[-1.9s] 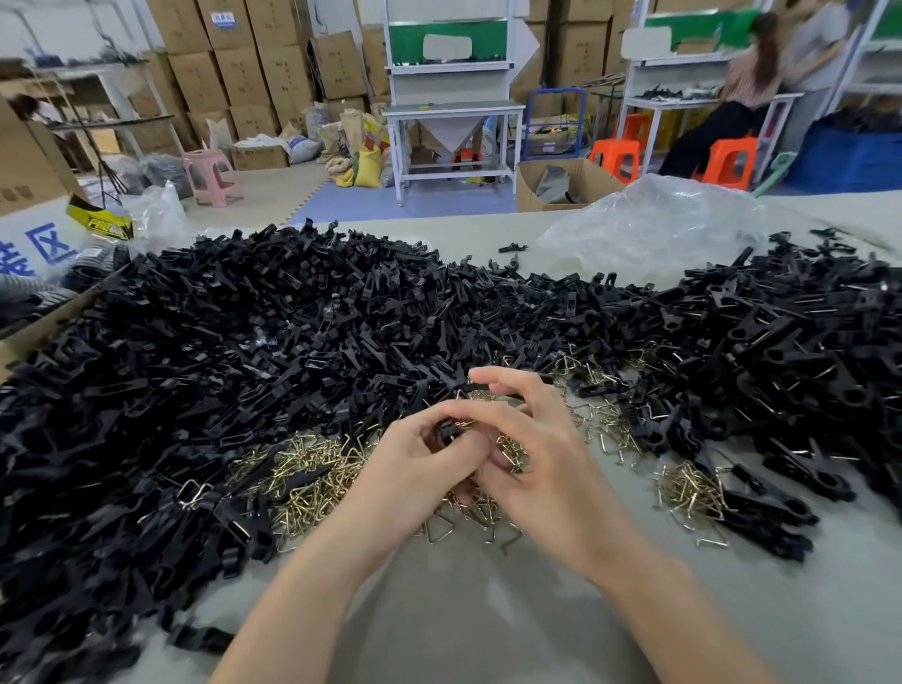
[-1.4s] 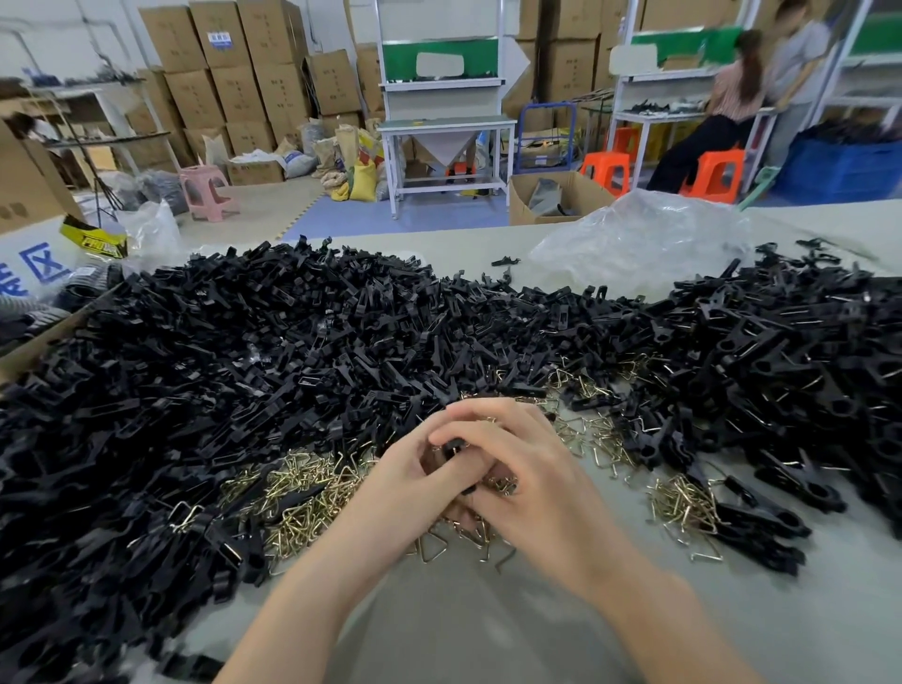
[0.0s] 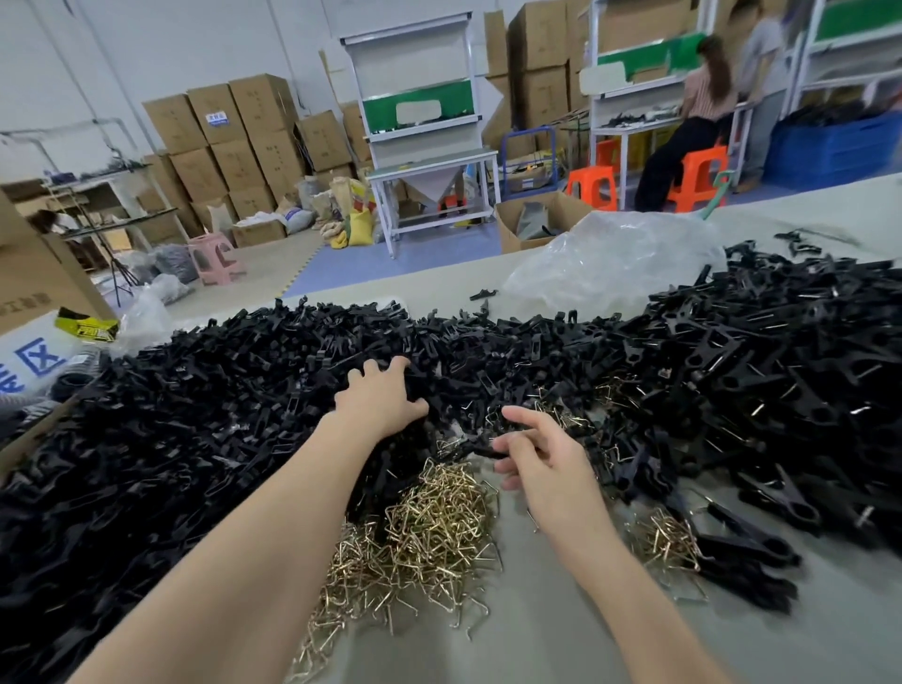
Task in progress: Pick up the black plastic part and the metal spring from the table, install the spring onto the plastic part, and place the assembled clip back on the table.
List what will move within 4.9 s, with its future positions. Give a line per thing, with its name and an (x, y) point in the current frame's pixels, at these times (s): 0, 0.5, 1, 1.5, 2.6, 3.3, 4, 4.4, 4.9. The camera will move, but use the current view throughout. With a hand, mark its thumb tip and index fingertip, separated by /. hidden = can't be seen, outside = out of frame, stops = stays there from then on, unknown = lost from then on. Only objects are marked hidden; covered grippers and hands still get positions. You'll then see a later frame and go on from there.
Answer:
black plastic clip half: hidden (372, 377) (332, 423) (412, 466) (446, 457) (423, 471) (429, 471) (439, 454) (478, 437)
black plastic clip half: hidden hidden hidden hidden (355, 469) (406, 465) (411, 472) (432, 452) (475, 435)
left hand: (426, 402)/(402, 364) (369, 392)/(366, 369) (335, 438)/(325, 402) (412, 514)/(401, 439) (367, 479)/(374, 453) (396, 483)/(402, 470) (410, 491)/(412, 486) (403, 504)/(420, 452) (402, 504)/(408, 502)
right hand: (512, 434)/(500, 410) (513, 435)/(498, 413) (466, 454)/(440, 438) (403, 489)/(399, 467) (443, 475)/(429, 443) (416, 490)/(414, 452) (424, 487)/(424, 453) (425, 477)/(414, 453) (462, 450)/(455, 433)

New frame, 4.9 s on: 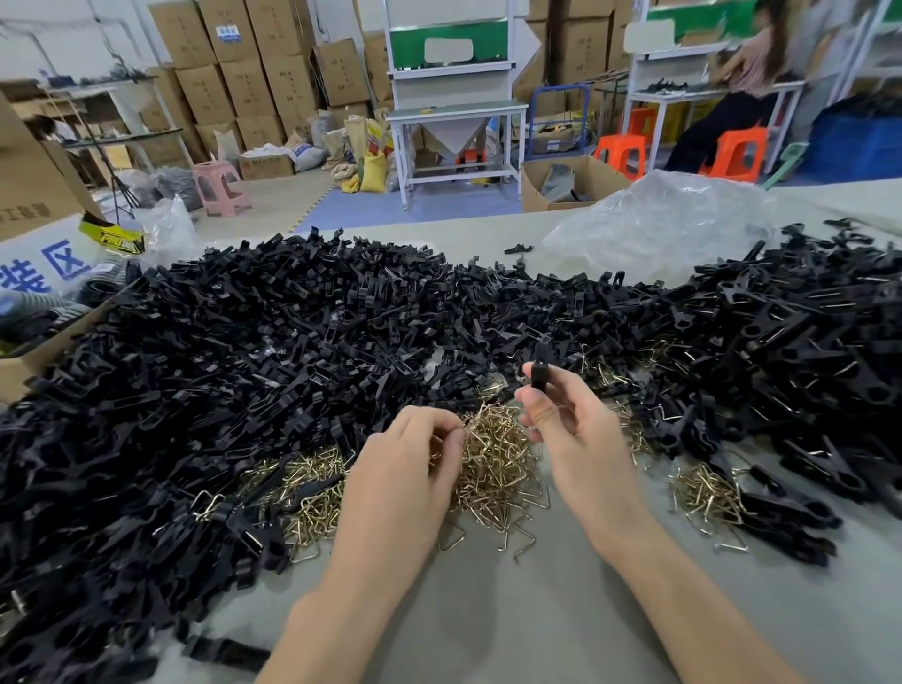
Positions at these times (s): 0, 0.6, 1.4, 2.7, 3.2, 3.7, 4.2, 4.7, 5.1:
black plastic clip half: (540, 377) (511, 388) (498, 391) (496, 398) (498, 401) (489, 414) (481, 424) (478, 428) (437, 457)
black plastic clip half: (537, 375) (507, 386) (494, 389) (493, 396) (495, 399) (485, 407) (477, 416) (474, 423) (433, 455)
brass wire spring: hidden hidden hidden (440, 404) (441, 403) (442, 402) (450, 421) (456, 422) hidden
left hand: (461, 432)/(464, 432) (448, 409)/(457, 400) (430, 441)/(452, 366) (426, 404)/(434, 406) (433, 443)/(441, 436) (424, 404)/(436, 409) (436, 423)/(444, 439) (454, 429)/(466, 445) (492, 458)/(500, 428)
right hand: (522, 388)/(517, 371) (501, 410)/(485, 386) (490, 414)/(469, 394) (481, 427)/(480, 394) (484, 424)/(486, 392) (476, 434)/(472, 392) (474, 438)/(464, 398) (474, 442)/(459, 404) (453, 469)/(418, 440)

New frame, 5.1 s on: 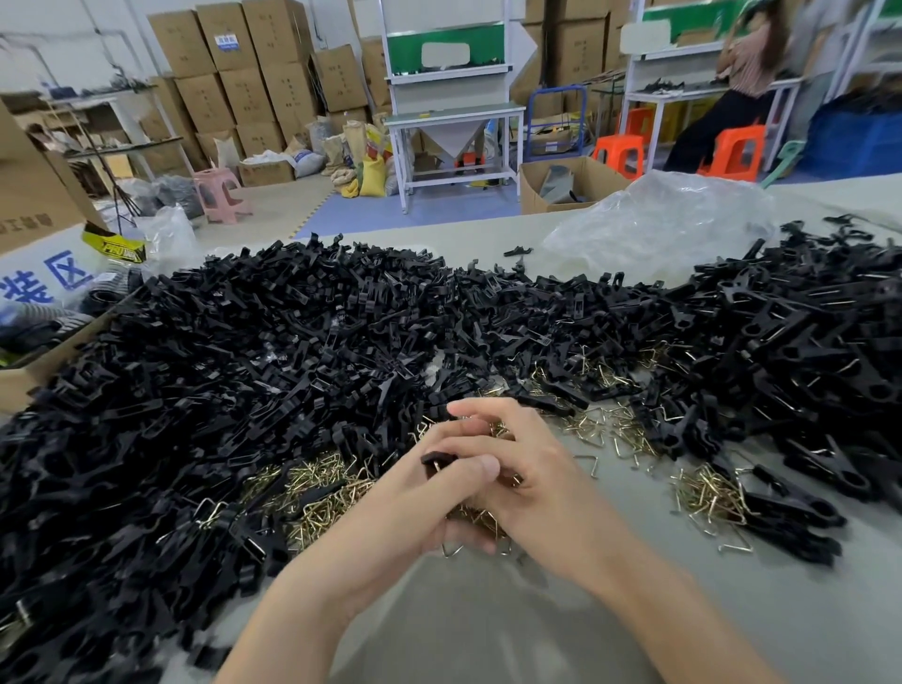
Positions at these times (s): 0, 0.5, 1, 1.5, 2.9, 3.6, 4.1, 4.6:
black plastic clip half: hidden hidden hidden hidden (420, 386) (339, 386) hidden hidden
left hand: (494, 461)/(502, 432) (498, 446)/(506, 453) (500, 450)/(508, 460) (434, 402)/(444, 387) (406, 408)/(414, 371) (325, 398)/(328, 368) (416, 421)/(419, 397) (399, 409)/(414, 389)
right hand: (456, 473)/(420, 445) (455, 477)/(435, 399) (460, 495)/(432, 435) (687, 323)/(729, 324) (450, 450)/(433, 419) (622, 347)/(678, 326) (530, 406)/(522, 364) (529, 407)/(520, 365)

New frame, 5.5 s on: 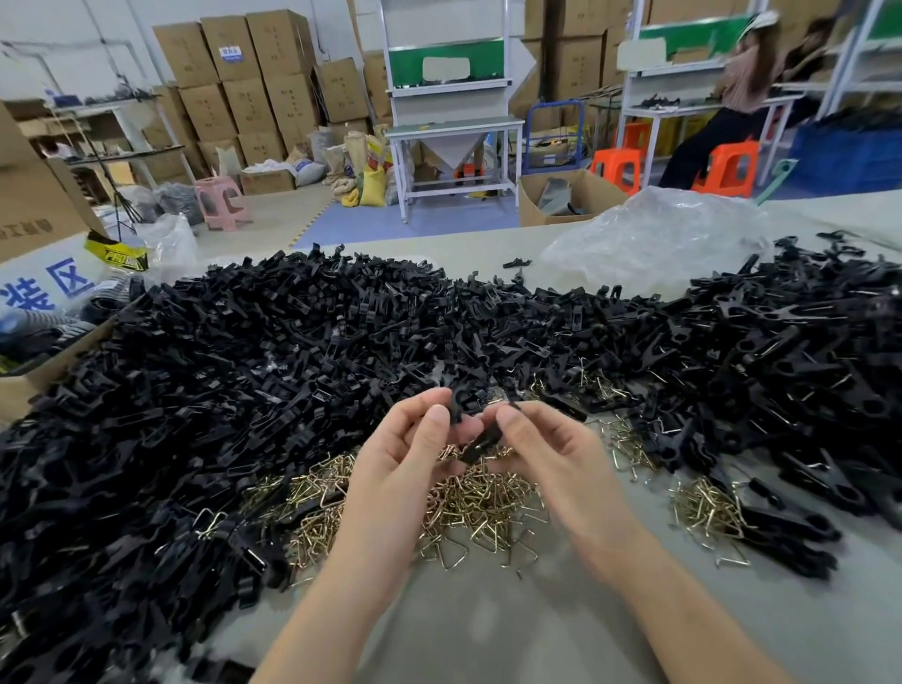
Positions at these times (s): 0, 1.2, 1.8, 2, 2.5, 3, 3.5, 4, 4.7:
black plastic clip half: (452, 412) (481, 432) (532, 399) (532, 401) (530, 404) (529, 404) (498, 416) (486, 425) (473, 443)
black plastic clip half: (483, 440) (491, 441) (534, 409) (533, 409) (530, 413) (529, 413) (500, 426) (486, 438) (478, 457)
left hand: (438, 415)/(457, 399) (456, 425)/(482, 419) (478, 468)/(469, 453) (452, 445)/(458, 434) (443, 436)/(451, 433) (419, 424)/(437, 406) (436, 421)/(447, 416) (450, 428)/(459, 447) (488, 434)/(519, 448)
right hand: (502, 414)/(478, 415) (485, 445)/(475, 406) (532, 403)/(530, 379) (533, 404)/(529, 383) (532, 407)/(528, 383) (532, 405)/(528, 382) (490, 439)/(499, 407) (482, 451)/(489, 417) (485, 460)/(464, 428)

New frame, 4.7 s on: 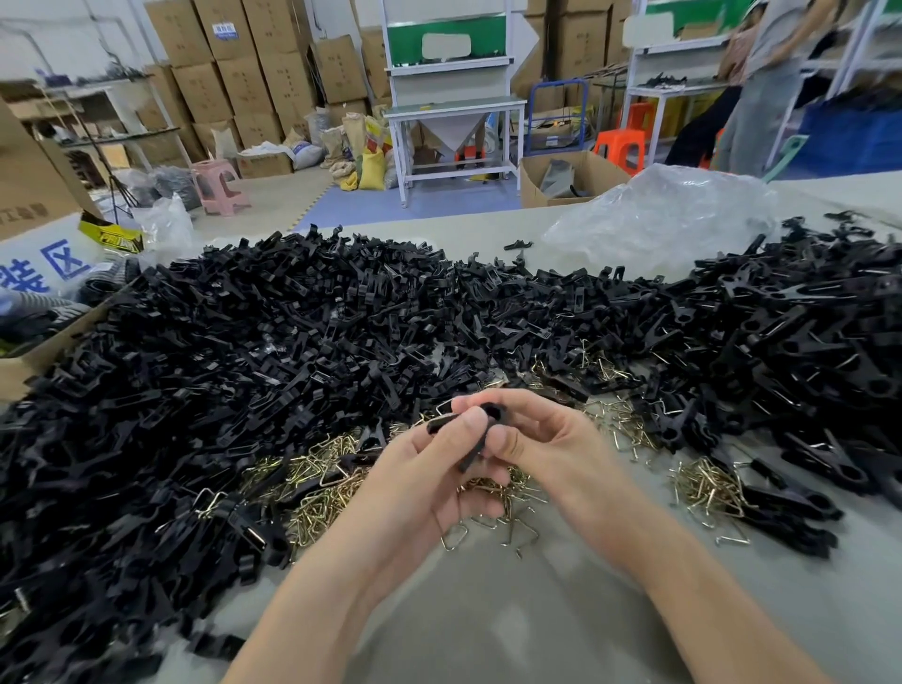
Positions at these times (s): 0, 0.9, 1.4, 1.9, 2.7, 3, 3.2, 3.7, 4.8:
black plastic clip half: (472, 422) (441, 440) (433, 434) (595, 319) hidden hidden hidden hidden hidden
black plastic clip half: (478, 436) (446, 446) (458, 456) (596, 328) hidden hidden hidden hidden hidden
black plastic clip half: hidden hidden hidden hidden (333, 426) (309, 399) (346, 402) (469, 412) (508, 418)
black plastic clip half: hidden hidden hidden hidden hidden hidden hidden (454, 393) (468, 418)
left hand: (488, 412)/(520, 427) (491, 428)/(500, 415) (477, 409)/(493, 410) (459, 396)/(468, 375) (348, 421)/(328, 410) (320, 385)/(323, 374) (380, 372)/(382, 358) (446, 399)/(455, 382) (464, 420)/(472, 409)
right hand: (484, 439)/(463, 408) (473, 428)/(468, 381) (465, 468)/(445, 385) (566, 347)/(574, 317) (512, 404)/(495, 379) (517, 401)/(497, 378) (513, 400)/(498, 375) (476, 412)/(472, 388) (512, 397)/(494, 362)

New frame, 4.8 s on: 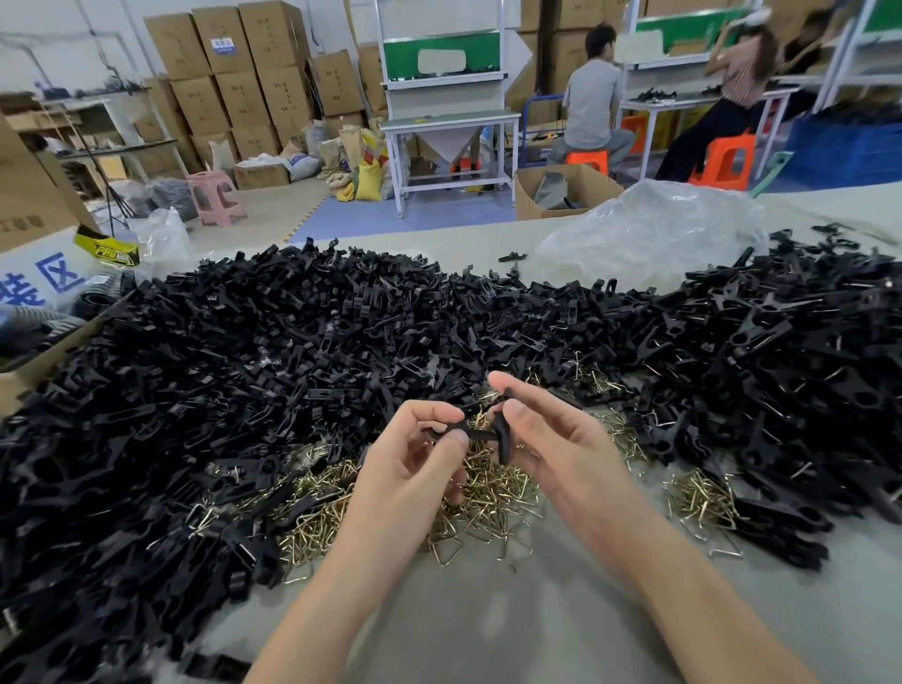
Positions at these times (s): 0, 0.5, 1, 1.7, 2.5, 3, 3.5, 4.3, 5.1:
black plastic clip half: (502, 432) (483, 446) (485, 437) (485, 438) (518, 409) (524, 409) (520, 410) (488, 420) (486, 432)
black plastic clip half: (462, 432) (444, 423) (471, 426) (471, 428) (514, 399) (519, 399) (516, 400) (481, 406) (482, 421)
brass wire spring: hidden hidden hidden hidden hidden hidden (436, 420) (466, 429) hidden
left hand: (459, 434)/(467, 423) (435, 418)/(436, 375) (458, 430)/(470, 397) (455, 427)/(471, 407) (485, 459)/(465, 428) (460, 457)/(451, 465) (429, 425)/(434, 421) (448, 424)/(441, 396) (469, 429)/(480, 410)
right hand: (506, 411)/(488, 376) (485, 428)/(469, 396) (493, 428)/(476, 391) (494, 425)/(476, 391) (525, 401)/(527, 384) (536, 395)/(535, 381) (531, 396)/(532, 384) (511, 420)/(503, 394) (494, 419)/(478, 395)

